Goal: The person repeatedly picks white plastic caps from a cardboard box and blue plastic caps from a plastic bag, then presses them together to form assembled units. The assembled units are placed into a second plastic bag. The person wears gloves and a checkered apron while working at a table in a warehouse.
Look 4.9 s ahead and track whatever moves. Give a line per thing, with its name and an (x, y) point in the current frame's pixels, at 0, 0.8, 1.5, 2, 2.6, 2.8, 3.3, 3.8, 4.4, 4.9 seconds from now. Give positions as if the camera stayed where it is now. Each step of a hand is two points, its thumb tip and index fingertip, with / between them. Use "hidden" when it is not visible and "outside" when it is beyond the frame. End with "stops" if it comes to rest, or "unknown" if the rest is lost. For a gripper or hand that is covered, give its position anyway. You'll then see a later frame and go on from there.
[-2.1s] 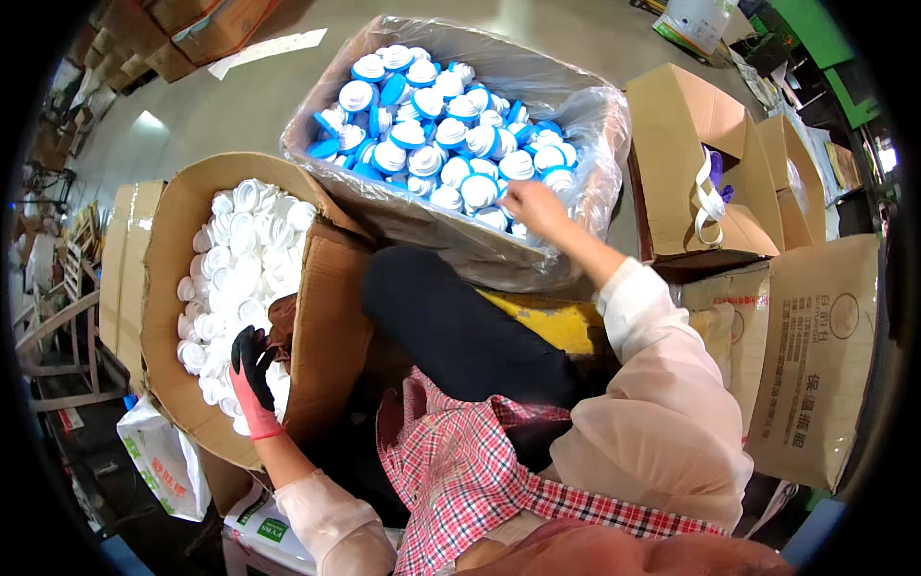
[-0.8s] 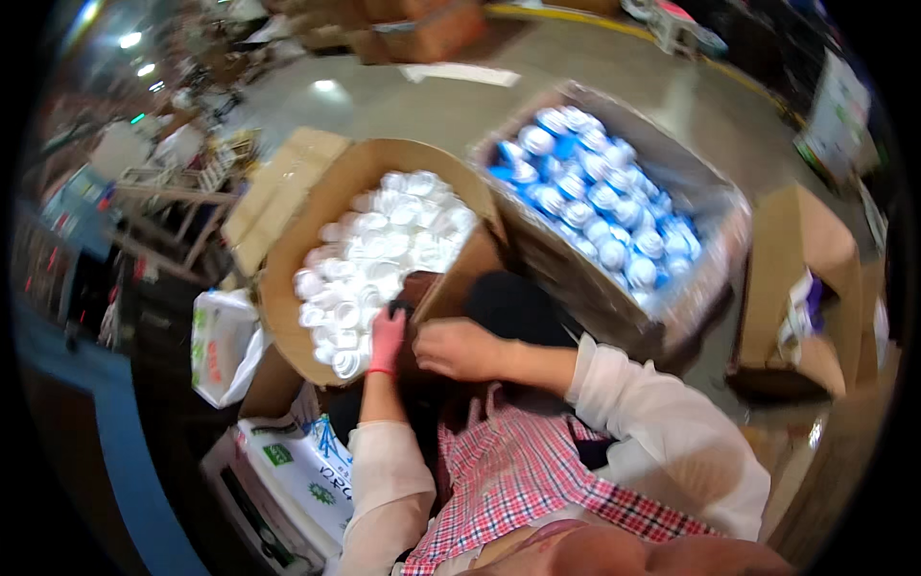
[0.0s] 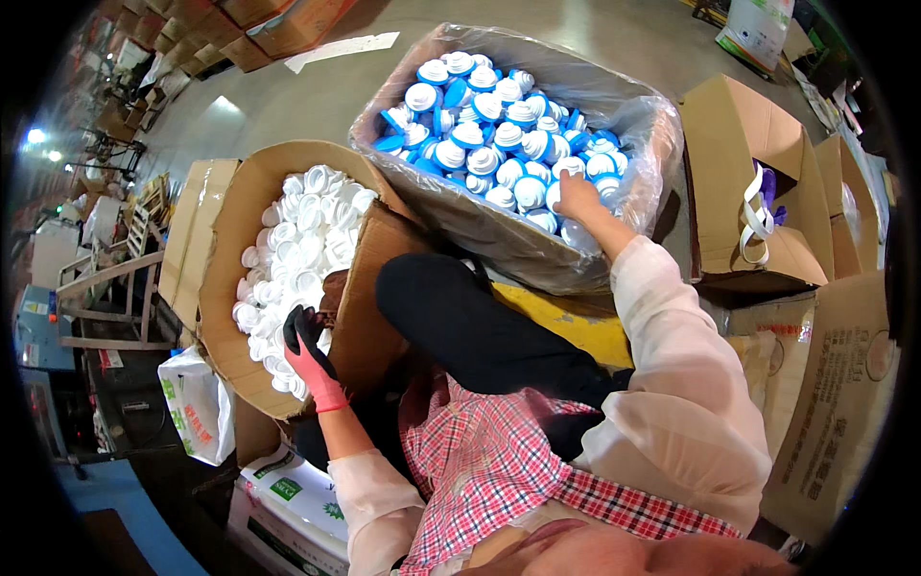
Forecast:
blue and white assembled cap: (568, 170) (397, 372) (413, 361) (416, 367) (424, 360) (453, 340) (471, 330) (532, 177) (573, 172) hidden
left hand: (298, 319)/(299, 307) (337, 353)/(382, 322) (440, 360)/(410, 325) (354, 381)/(400, 322) (384, 389)/(402, 320) (416, 368)/(390, 316) (440, 360)/(399, 318) (346, 358)/(343, 334) (337, 371)/(325, 351) (264, 468)/(254, 458)
right hand: (560, 208)/(564, 176) (442, 399)/(415, 347) (445, 398)/(415, 327) (450, 398)/(422, 326) (452, 390)/(424, 325) (490, 353)/(444, 299) (518, 330)/(456, 300) (534, 198)/(528, 155) (579, 217)/(562, 191) (430, 246)/(418, 234)

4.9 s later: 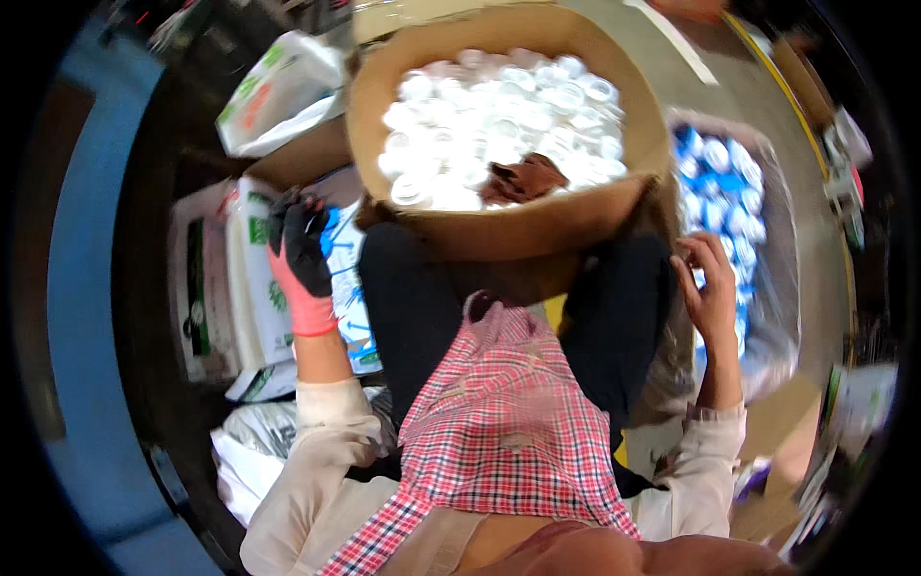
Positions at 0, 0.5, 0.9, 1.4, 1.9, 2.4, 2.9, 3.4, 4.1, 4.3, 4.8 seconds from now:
brown cloth: (522, 179) (510, 184) (510, 183) (512, 181) (509, 182) (506, 182) (510, 184) (524, 127) (516, 158) (528, 145) (561, 149)
blue plastic cap: hidden (319, 217) (319, 217) (330, 208) (330, 211) (311, 201) (422, 149) (435, 149) (457, 149) hidden hidden
blue plastic cap: hidden (314, 244) (320, 255) (317, 242) (313, 229) (309, 213) (417, 158) (492, 111) (501, 138) (466, 151) (436, 150)
left hand: (304, 223)/(305, 203) (312, 250)/(305, 246) (341, 257)/(317, 242) (345, 224)/(325, 215) (343, 226)/(323, 210) (324, 212)/(299, 206) (435, 170)/(429, 129) (499, 124)/(502, 103) (491, 115)/(514, 126) (468, 111)/(470, 117) (486, 188)/(482, 155)
right hand: (679, 263)/(684, 248) (535, 187)/(536, 156) (538, 189)/(540, 169) (540, 182)/(541, 169) (535, 189)/(537, 176) (529, 192)/(527, 164) (531, 185)/(533, 180) (527, 127)/(525, 107) (510, 127)/(512, 116) (540, 112)/(539, 117) (558, 108)/(568, 108)

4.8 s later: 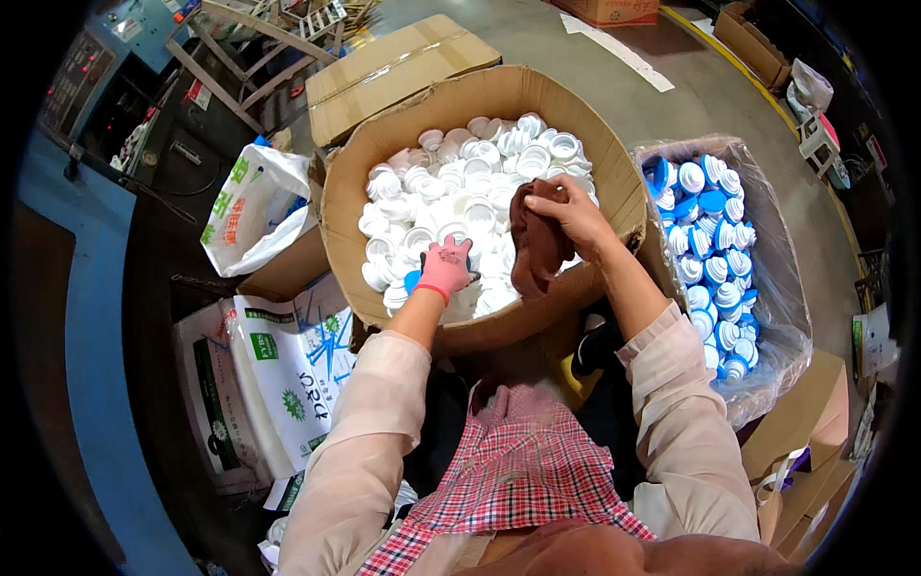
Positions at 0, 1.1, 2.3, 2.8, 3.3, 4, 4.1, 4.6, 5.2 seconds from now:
brown cloth: (538, 236) (514, 243) (483, 294) stops
blue plastic cap: hidden (483, 233) (403, 201) (443, 207) (470, 205) (462, 196) (467, 196) (492, 179) (515, 192)
white plastic cap: hidden hidden (517, 205) (506, 206) (494, 209) (480, 211) (482, 212) (494, 197) (508, 208)
left hand: (474, 278)/(464, 245) (476, 221)/(489, 200) (362, 185)/(426, 162) (403, 191)/(454, 170) (502, 229)/(480, 183) (471, 217)/(481, 177) (463, 215)/(480, 178) (464, 210)/(487, 194) (488, 218)/(486, 202)
right hand: (528, 199)/(538, 191) (508, 205)/(515, 194) (517, 230)/(514, 206) (506, 238)/(504, 183) (502, 243)/(495, 185) (493, 238)/(508, 166) (494, 243)/(503, 176) (525, 197)/(516, 178) (511, 239)/(522, 178)

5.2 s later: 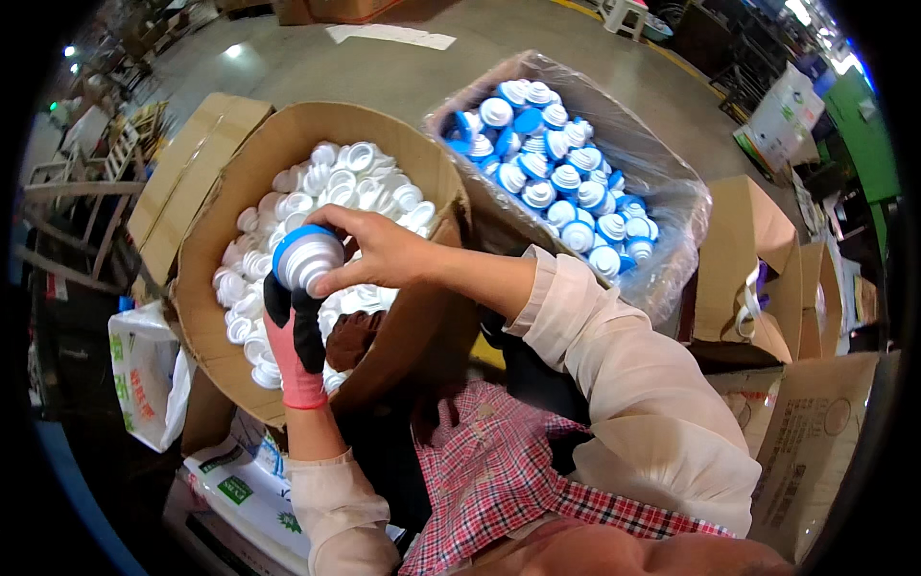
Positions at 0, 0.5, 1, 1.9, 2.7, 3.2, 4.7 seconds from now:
blue plastic cap: (302, 248) (566, 180) hidden hidden hidden hidden hidden
blue plastic cap: (292, 358) (292, 358) (292, 358) (271, 286) (256, 285) (277, 276) (298, 274)
white plastic cap: (309, 264) (566, 183) hidden hidden hidden hidden hidden
white plastic cap: hidden hidden hidden hidden (311, 230) (298, 239) (293, 301)
left hand: (298, 284)/(295, 265) (303, 272)/(314, 255) (236, 292)/(237, 266) (262, 320)/(243, 296) (203, 315)/(227, 268) (217, 301)/(240, 251) (294, 313)/(276, 261)
right hand: (321, 295)/(305, 229) (559, 183)/(585, 171) (500, 156)/(498, 140) (274, 318)/(227, 257) (326, 244)/(307, 212) (322, 272)/(286, 213) (288, 290)/(286, 269)

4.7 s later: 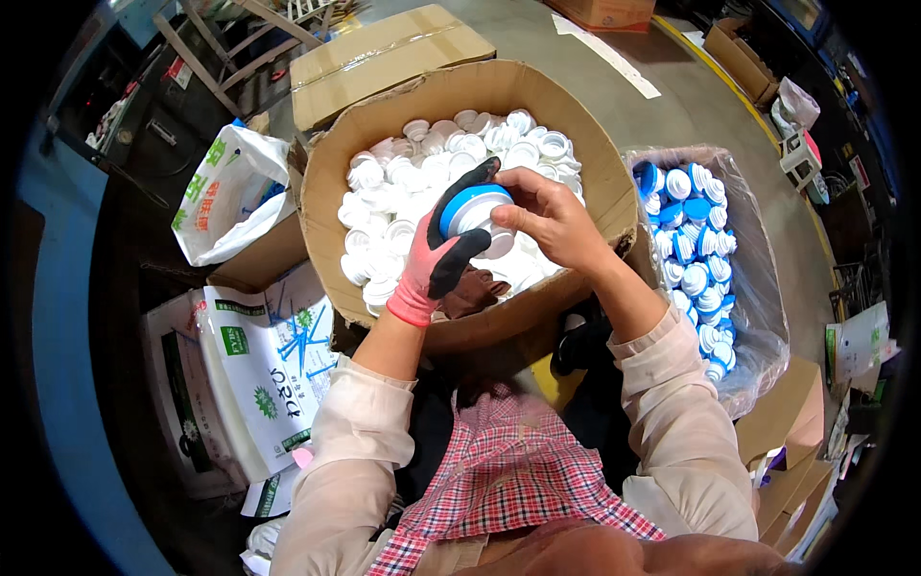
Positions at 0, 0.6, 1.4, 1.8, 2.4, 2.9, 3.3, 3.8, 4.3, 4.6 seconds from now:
blue plastic cap: (473, 204) (482, 193) (671, 218) hidden hidden hidden hidden hidden hidden hidden
white plastic cap: (482, 225) (483, 211) (669, 220) hidden hidden hidden hidden hidden hidden hidden
left hand: (485, 235)/(484, 181) (455, 197)/(480, 165) (488, 218)/(499, 206) (495, 228)/(489, 210) (491, 275)/(481, 264) (474, 274)/(467, 273) stops
right hand: (492, 213)/(490, 194) (513, 198)/(498, 195) (677, 213)/(686, 211) (643, 236)/(635, 230) (506, 274)/(499, 268) (472, 268)/(471, 263) (475, 270)/(472, 264) (478, 272)/(477, 266) (479, 280)/(480, 275) (479, 268)/(479, 264)

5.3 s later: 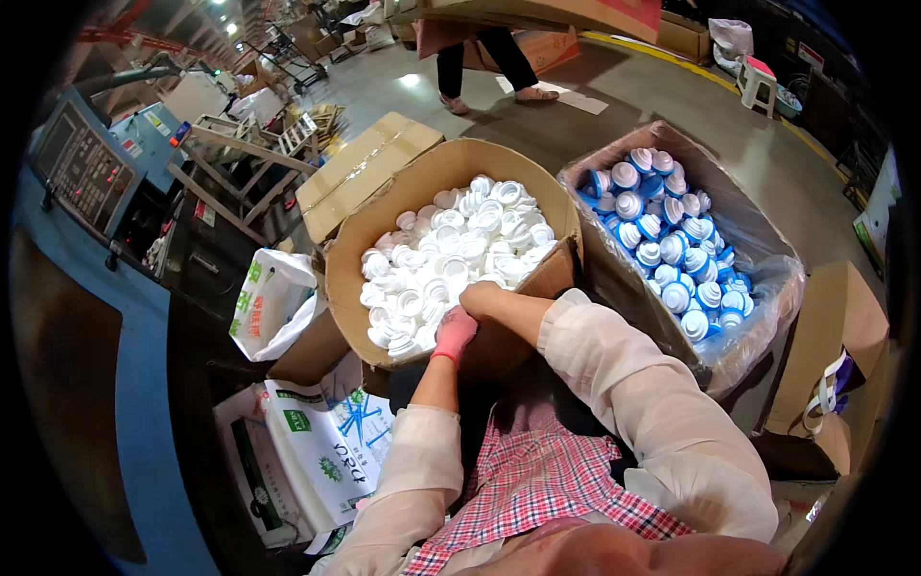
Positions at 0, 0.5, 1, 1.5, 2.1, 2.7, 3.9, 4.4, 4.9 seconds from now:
blue plastic cap: hidden hidden hidden hidden hidden hidden (387, 403) (387, 403) (345, 397)
left hand: (471, 314)/(469, 315) (468, 314)/(465, 314) (468, 315)/(464, 313) (468, 315)/(464, 313) (470, 312)/(465, 313) (471, 313)/(466, 313) (344, 454)/(339, 456) (402, 411)/(380, 395) (362, 398)/(334, 397)
right hand: (474, 313)/(474, 311) (472, 314)/(469, 312) (472, 315)/(470, 312) (472, 315)/(470, 311) (472, 313)/(468, 313) (474, 314)/(468, 313) (503, 335)/(493, 325) (513, 333)/(490, 325) (501, 345)/(488, 329)

